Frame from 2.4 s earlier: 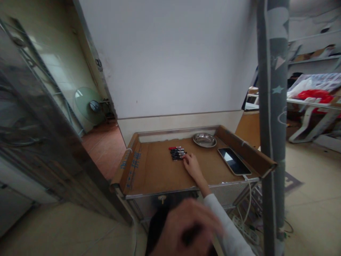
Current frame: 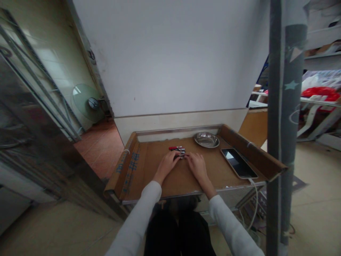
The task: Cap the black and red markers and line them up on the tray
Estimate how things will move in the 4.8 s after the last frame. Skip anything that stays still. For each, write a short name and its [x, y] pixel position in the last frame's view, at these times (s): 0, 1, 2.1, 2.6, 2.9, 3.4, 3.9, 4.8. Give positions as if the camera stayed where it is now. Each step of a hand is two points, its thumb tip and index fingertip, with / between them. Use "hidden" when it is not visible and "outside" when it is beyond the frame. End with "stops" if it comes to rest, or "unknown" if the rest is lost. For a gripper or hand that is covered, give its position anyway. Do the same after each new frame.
black marker: [180, 157] [180, 155] [158, 153] stops
black marker: [180, 154] [180, 154] [180, 154] [179, 155] [179, 155] [179, 155] [179, 161] [159, 155]
left hand: [180, 158]/[180, 155] [179, 157]/[180, 155] [160, 154]/[163, 152] [175, 158]/[176, 158] [176, 159]/[177, 159] [178, 158]/[180, 158] [181, 162]/[180, 161] [163, 155]/[163, 154]

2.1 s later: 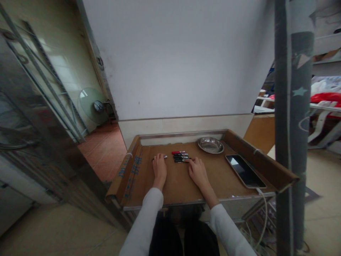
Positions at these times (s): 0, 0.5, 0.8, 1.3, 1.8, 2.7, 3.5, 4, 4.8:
black marker: [182, 160] [182, 160] [182, 160] [182, 160] [182, 166] [162, 159] stops
left hand: [163, 158]/[165, 156] [178, 163]/[179, 163] [179, 164]/[180, 164] [181, 163]/[184, 163] [184, 168]/[183, 166] [166, 160]/[166, 159] [167, 159]/[168, 156] [177, 161]/[177, 158] [180, 163]/[182, 163]
right hand: [191, 165]/[187, 162] [191, 164]/[190, 164] [187, 165]/[187, 164] [186, 165]/[183, 165] [196, 162]/[194, 163] [194, 165]/[190, 156] [192, 163]/[190, 162] [188, 162]/[189, 162] [187, 162]/[185, 163]

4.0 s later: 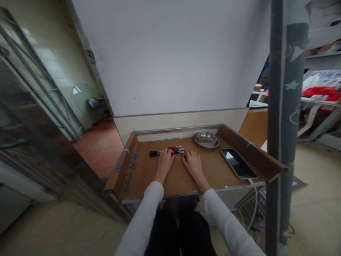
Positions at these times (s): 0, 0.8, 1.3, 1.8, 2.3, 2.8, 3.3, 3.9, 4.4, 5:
black marker: [178, 152] [178, 152] [178, 152] [177, 158] [175, 156] [158, 157] [157, 157] stops
left hand: [174, 156]/[173, 153] [177, 158]/[178, 157] [175, 156]/[178, 150] [178, 159]/[178, 159] [176, 158]/[177, 156] [162, 158]/[162, 156] [160, 158]/[161, 156] [176, 153]/[176, 152] [177, 155]/[177, 154] [180, 156]/[182, 155]
right hand: [184, 157]/[186, 156] [183, 157]/[182, 158] [185, 156]/[184, 156] [188, 155]/[186, 155] [181, 160]/[178, 150] [185, 166]/[187, 155] [185, 159]/[183, 151] [185, 155]/[185, 154] [186, 154]/[186, 154] [182, 156]/[179, 154]

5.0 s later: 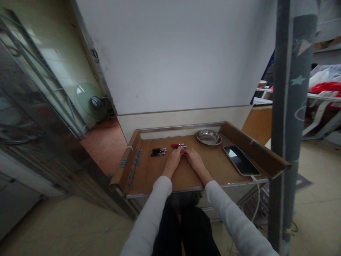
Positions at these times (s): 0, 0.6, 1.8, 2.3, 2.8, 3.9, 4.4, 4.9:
black marker: [180, 148] [180, 152] [167, 153] [160, 157] stops
left hand: [182, 153]/[184, 152] [183, 153]/[183, 151] [170, 153]/[172, 151] [162, 157]/[165, 154] [165, 157]/[163, 152] [177, 150]/[178, 150] [179, 150]/[183, 149] [179, 151]/[180, 148]
right hand: [185, 153]/[182, 152] [190, 151]/[186, 151] [187, 156]/[182, 143] [188, 153]/[184, 146] [186, 152]/[184, 148] [185, 150]/[186, 150] [184, 151]/[181, 150] [186, 157]/[185, 158]

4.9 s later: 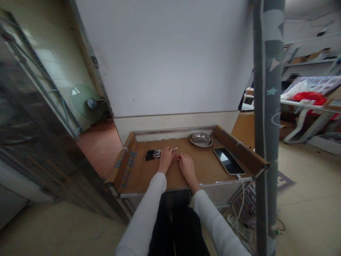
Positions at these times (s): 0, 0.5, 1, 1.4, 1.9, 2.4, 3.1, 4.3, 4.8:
red marker: [172, 150] [172, 157] [160, 157] [152, 159] [151, 160] [151, 160] [165, 158] [172, 149] [170, 150]
left hand: [173, 152]/[173, 149] [172, 159]/[174, 158] [164, 157]/[165, 152] [156, 159]/[158, 154] [168, 161]/[171, 161] [167, 161]/[171, 161] [163, 160]/[165, 159] [168, 148]/[170, 147] [165, 152]/[169, 151]
right hand: [179, 158]/[178, 159] [182, 157]/[180, 157] [179, 162]/[178, 155] [179, 164]/[179, 158] [179, 165]/[179, 158] [178, 160]/[179, 154] [177, 148]/[172, 150] [182, 146]/[181, 146] [174, 155]/[169, 150]

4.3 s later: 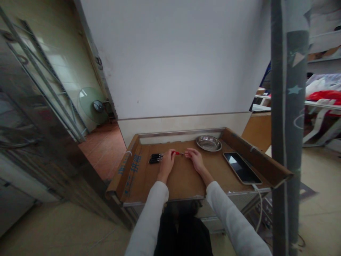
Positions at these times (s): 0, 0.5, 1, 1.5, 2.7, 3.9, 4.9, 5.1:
black marker: [156, 162] [156, 162] [156, 162] [156, 162] [170, 163] [175, 152] [176, 156] [177, 155]
left hand: [174, 153]/[176, 151] [171, 156]/[175, 155] [174, 155]/[177, 155] [176, 156]/[176, 156] [170, 164]/[172, 163] [169, 148]/[169, 148] [172, 158]/[175, 156] [171, 157]/[175, 155]
right hand: [189, 150]/[187, 149] [180, 159]/[176, 154] [184, 157]/[181, 158] [184, 157]/[180, 155] [183, 155]/[180, 156] [185, 155]/[183, 154] [179, 161]/[175, 161] [180, 163]/[178, 161]

